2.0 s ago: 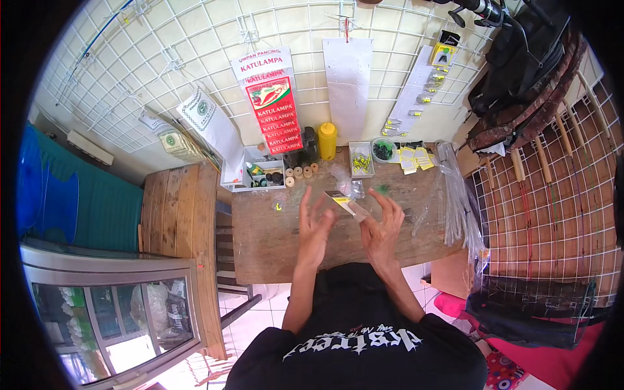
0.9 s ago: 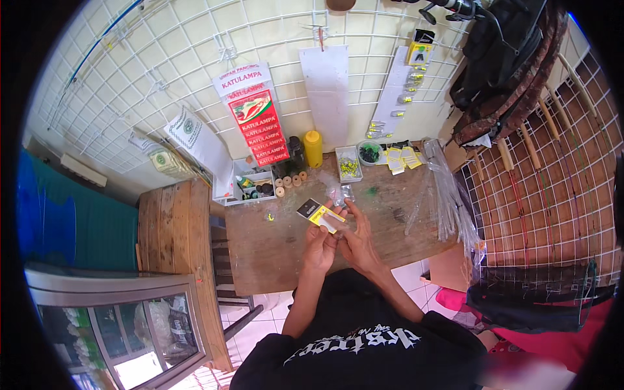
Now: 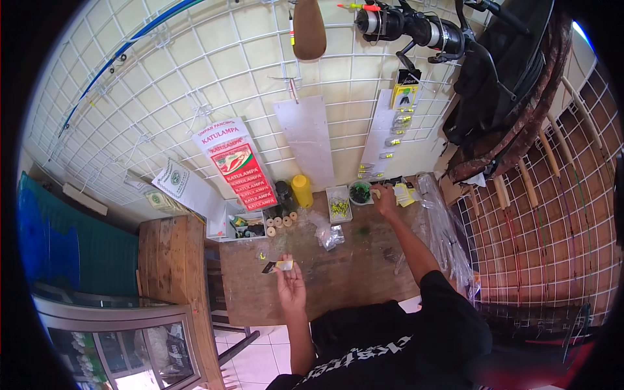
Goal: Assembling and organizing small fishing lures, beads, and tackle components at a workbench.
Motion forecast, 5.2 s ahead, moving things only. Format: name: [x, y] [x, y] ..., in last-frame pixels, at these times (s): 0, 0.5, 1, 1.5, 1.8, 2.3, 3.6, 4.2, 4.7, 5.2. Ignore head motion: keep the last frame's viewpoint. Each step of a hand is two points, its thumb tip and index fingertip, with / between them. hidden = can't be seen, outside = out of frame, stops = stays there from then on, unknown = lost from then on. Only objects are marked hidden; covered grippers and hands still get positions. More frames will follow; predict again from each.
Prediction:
yellow and black tackle packet: [278, 266] [279, 274] [280, 275] [286, 271] hidden hidden [312, 255] [325, 256] stops
left hand: [273, 269]/[280, 257] [272, 279]/[278, 266] [275, 280]/[281, 267] [283, 279]/[288, 265] unknown
right hand: [373, 195]/[372, 187] [368, 192]/[368, 186] [361, 187]/[366, 186] [362, 186]/[367, 184] [361, 189]/[365, 186] [364, 185]/[366, 184] [340, 269]/[347, 260] [356, 271]/[362, 253] [354, 268]/[358, 262] [362, 279]/[359, 271]

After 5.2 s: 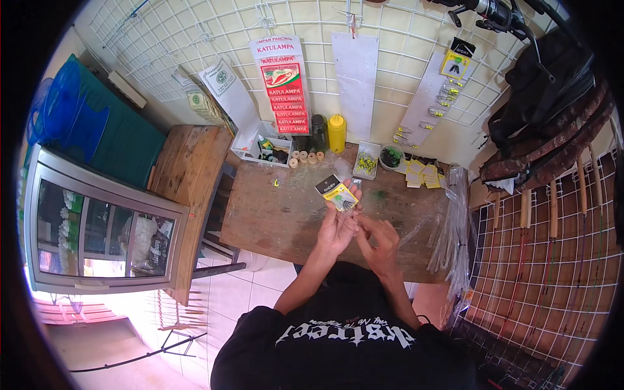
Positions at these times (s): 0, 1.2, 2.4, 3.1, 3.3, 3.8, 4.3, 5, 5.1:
yellow and black tackle packet: [337, 194] [340, 195] [362, 216] [363, 228] [363, 228] [360, 226] [362, 223] [362, 215] [361, 216]
left hand: [325, 205]/[346, 183] [329, 209]/[350, 185] [364, 208]/[362, 190] [361, 215]/[362, 204] [360, 219]/[361, 207] [359, 213]/[357, 205] [360, 209]/[359, 202] stops
right hand: [361, 230]/[361, 219] [358, 233]/[357, 217] [376, 209]/[379, 201] [377, 216]/[377, 206] [377, 219]/[377, 209] [376, 218]/[377, 209] [371, 212]/[373, 205] [372, 205]/[373, 199] [372, 205]/[374, 199]

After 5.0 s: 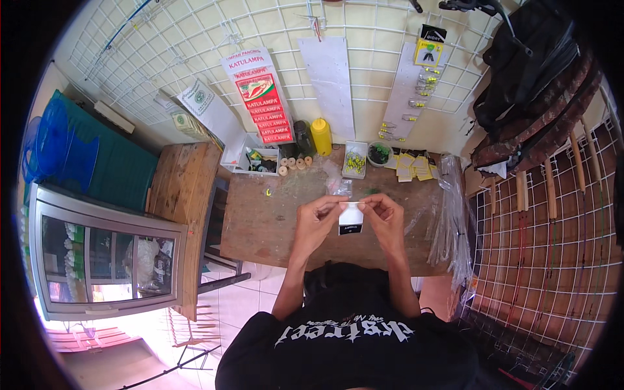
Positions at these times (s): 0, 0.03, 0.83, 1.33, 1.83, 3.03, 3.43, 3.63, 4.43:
yellow and black tackle packet: [351, 217] [350, 218] [355, 219] [362, 196] [361, 186] [381, 175] [403, 155] [418, 148] [444, 69]
green and black tackle piece: hidden hidden hidden [364, 203] [363, 194] [378, 183] [398, 164] [413, 157] [441, 78]
left hand: [345, 207]/[346, 203] [345, 208]/[346, 204] [348, 211]/[349, 204] [341, 195]/[341, 179] [359, 202]/[358, 195] [366, 194]/[362, 184] [392, 160]/[391, 151] [406, 151]/[405, 143] [436, 50]/[431, 47]
right hand: [360, 206]/[360, 201] [360, 206]/[361, 200] [363, 211]/[363, 206] [374, 205]/[372, 197] [380, 202]/[383, 188] [388, 195]/[392, 186] [407, 175]/[411, 165] [423, 156]/[425, 148] [455, 61]/[452, 64]

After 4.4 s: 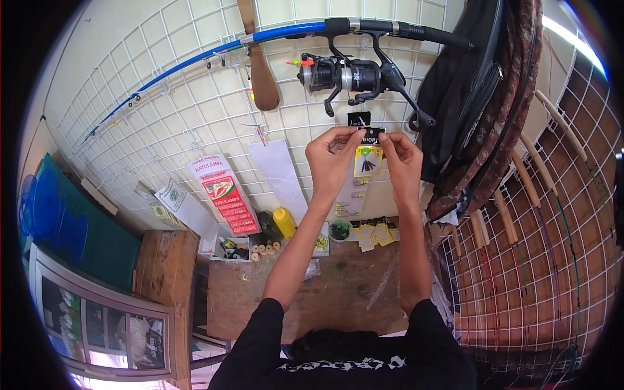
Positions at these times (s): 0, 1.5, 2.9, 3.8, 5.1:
yellow and black tackle packet: [369, 153] [361, 137] [356, 138] stops
green and black tackle piece: [368, 161] [360, 143] stops
left hand: [361, 134]/[358, 131] [350, 130]/[346, 125] [311, 318]/[304, 308] [300, 328]/[299, 317] [297, 271]/[294, 260]
right hand: [382, 138]/[380, 141] [373, 132]/[373, 129] [328, 269]/[327, 263] [321, 250]/[321, 249] [301, 267]/[303, 266]

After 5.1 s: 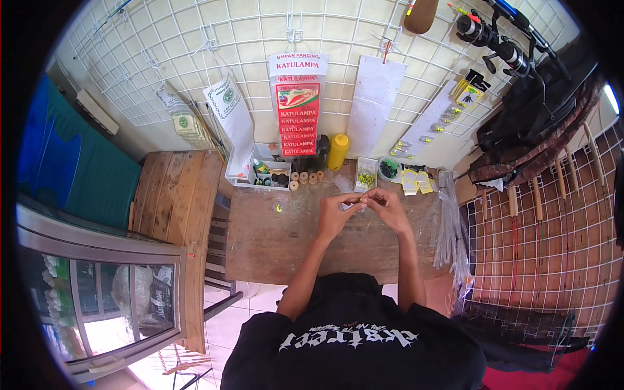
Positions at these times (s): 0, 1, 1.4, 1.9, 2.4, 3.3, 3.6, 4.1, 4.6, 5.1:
small yellow bead lure: [363, 200] [366, 209] [360, 211] [354, 214] [357, 211] [357, 210] [354, 211] [352, 211] [354, 211] [355, 216]
left hand: [363, 205]/[359, 194] [353, 217]/[351, 199] [357, 224]/[360, 215] [354, 219]/[354, 212] [355, 217]/[355, 209] [348, 213]/[349, 205] [348, 214]/[348, 207] [350, 215]/[351, 205] [351, 214]/[352, 204] [354, 220]/[357, 212]
right hand: [363, 202]/[363, 201] [370, 210]/[369, 208] [363, 220]/[361, 217] [368, 215]/[365, 211] [369, 215]/[363, 208] [361, 215]/[362, 209] [361, 214]/[362, 211] [359, 214]/[359, 210] [359, 216]/[364, 211] [362, 223]/[367, 211]

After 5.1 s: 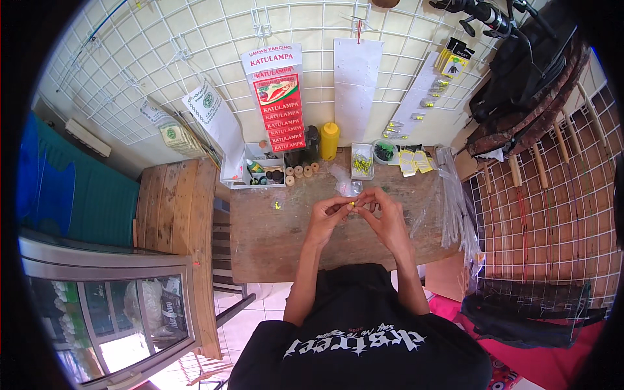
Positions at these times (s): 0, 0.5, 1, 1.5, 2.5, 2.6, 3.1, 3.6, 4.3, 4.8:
small yellow bead lure: [352, 204] [350, 201] [352, 203] [348, 201] [335, 204] [335, 204] [332, 202] [320, 194] [296, 191] [297, 191]
left hand: [352, 208]/[354, 199] [351, 206]/[352, 199] [352, 208]/[354, 200] [348, 206]/[349, 198] [337, 210]/[335, 201] [337, 210]/[335, 201] [332, 207]/[332, 198] [317, 199]/[317, 191] [296, 195]/[295, 187] [295, 194]/[295, 188]
right hand: [360, 210]/[363, 197] [365, 202]/[365, 195] [361, 203]/[355, 197] [356, 209]/[355, 203] [361, 216]/[361, 211] [361, 216]/[360, 212] [358, 219]/[358, 215] [369, 189]/[369, 187] [366, 167]/[365, 164] [375, 165]/[371, 154]

